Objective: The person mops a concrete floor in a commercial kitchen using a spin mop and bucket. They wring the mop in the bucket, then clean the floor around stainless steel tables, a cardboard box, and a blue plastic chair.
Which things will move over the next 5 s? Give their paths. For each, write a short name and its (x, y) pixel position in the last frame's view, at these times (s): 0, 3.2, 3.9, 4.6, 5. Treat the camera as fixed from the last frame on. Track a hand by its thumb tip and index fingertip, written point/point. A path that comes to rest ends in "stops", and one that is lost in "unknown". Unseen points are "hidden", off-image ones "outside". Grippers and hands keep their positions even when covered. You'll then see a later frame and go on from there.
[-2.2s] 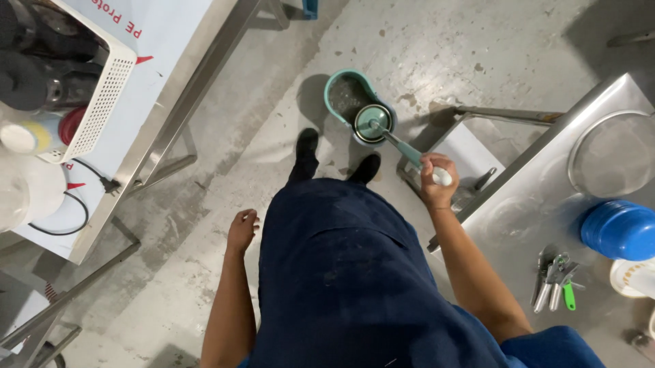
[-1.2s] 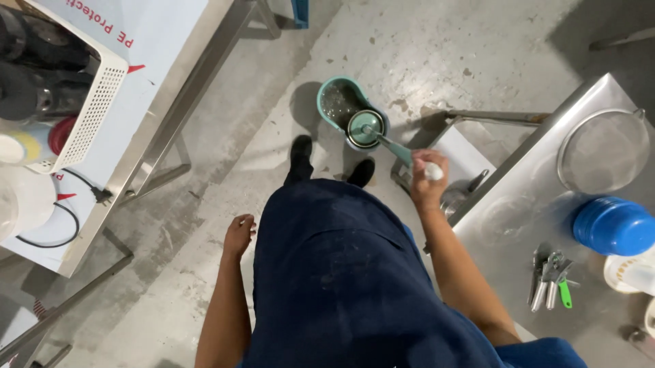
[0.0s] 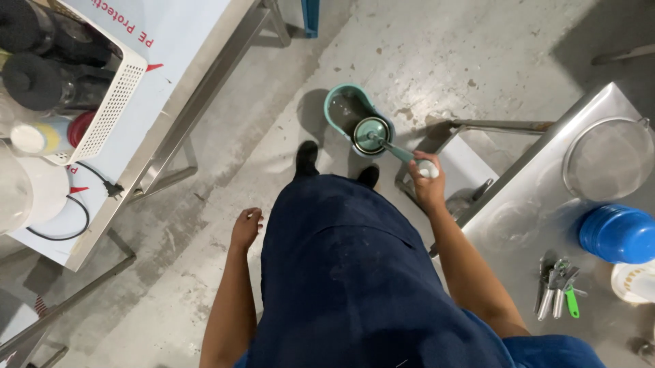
teal spin mop: (394, 150) outside outside outside outside
left hand: (260, 209)/(258, 208) (397, 329)/(396, 314) (393, 248)/(388, 243) (483, 310)/(474, 300) (505, 340)/(495, 329)
right hand: (414, 159)/(419, 156) outside outside outside outside

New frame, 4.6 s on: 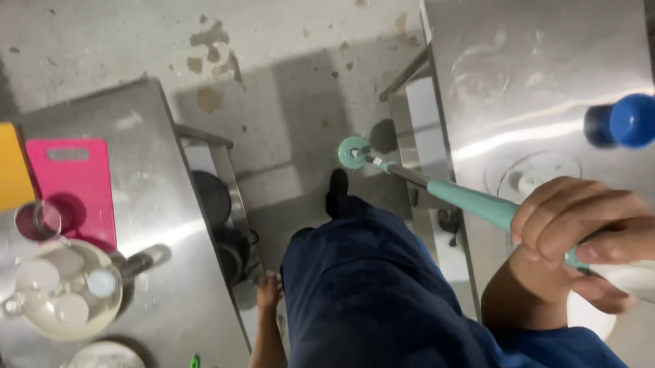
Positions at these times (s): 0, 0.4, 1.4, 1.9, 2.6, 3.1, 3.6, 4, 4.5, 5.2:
teal spin mop: (411, 177) (395, 4) outside outside outside outside outside outside outside outside
left hand: (273, 271)/(276, 272) (269, 230)/(272, 231) (207, 55)/(212, 63) outside outside outside outside outside outside outside
right hand: (592, 284)/(591, 253) (556, 5)/outside unknown

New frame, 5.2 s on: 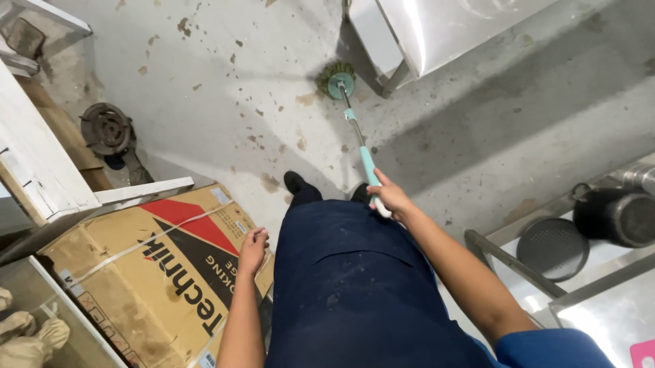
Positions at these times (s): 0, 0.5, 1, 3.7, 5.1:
teal spin mop: (357, 131) (375, 149) (380, 159) (394, 186) (377, 199)
left hand: (265, 231)/(265, 229) (276, 257)/(278, 261) (267, 188)/(268, 190) (403, 211)/(403, 213) (395, 252)/(396, 251)
right hand: (369, 189)/(375, 167) (410, 220)/(411, 198) (418, 248)/(421, 226) (418, 286)/(425, 274) (420, 288)/(417, 279)

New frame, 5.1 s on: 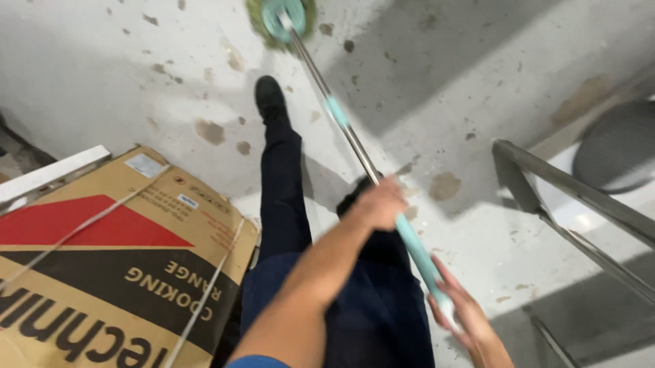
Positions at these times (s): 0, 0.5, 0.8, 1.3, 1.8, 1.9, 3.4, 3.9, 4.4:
teal spin mop: (353, 141) (442, 255) (421, 217) (254, 57) (140, 7) (164, 34) (365, 223) (241, 111) (108, 39)
left hand: (393, 220)/(394, 217) outside/(486, 355) (465, 318)/(468, 306) (305, 113)/(309, 104) (156, 19)/outside (180, 34)/(180, 7) (396, 298)/(399, 294) (288, 165)/(293, 152) (160, 130)/(133, 108)

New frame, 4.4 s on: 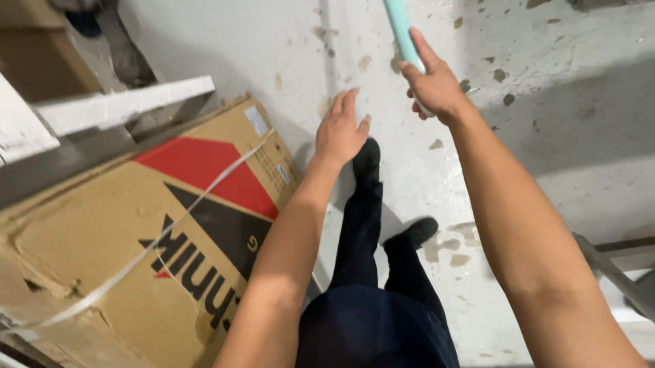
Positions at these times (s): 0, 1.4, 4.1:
teal spin mop: (399, 22) (547, 249) hidden
left hand: (367, 120)/(355, 88) (581, 315)/(582, 305) outside
right hand: (404, 73)/(414, 33) outside unknown

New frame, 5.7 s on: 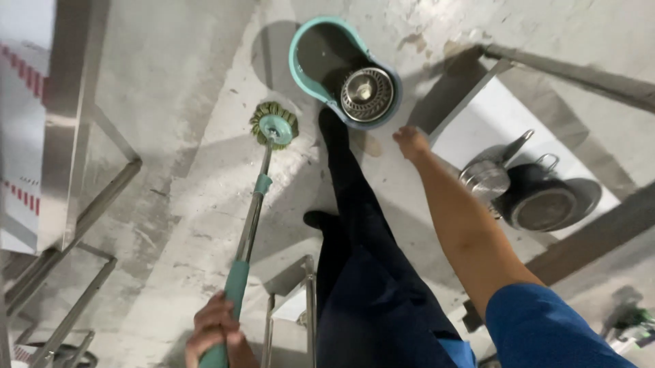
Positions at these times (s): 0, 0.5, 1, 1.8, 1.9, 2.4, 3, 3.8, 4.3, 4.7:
teal spin mop: (253, 217) (244, 219) (238, 220) (216, 248) (224, 235) (278, 209) hidden hidden outside hidden
teal mop bucket with steel spinner: (345, 74) (345, 74) (343, 78) (440, 54) (451, 42) outside outside outside outside outside
right hand: (396, 132)/(399, 129) (395, 108)/(405, 107) (366, 93)/(361, 102) (484, 22)/(478, 42) (505, 12)/(499, 26) outside outside outside outside outside

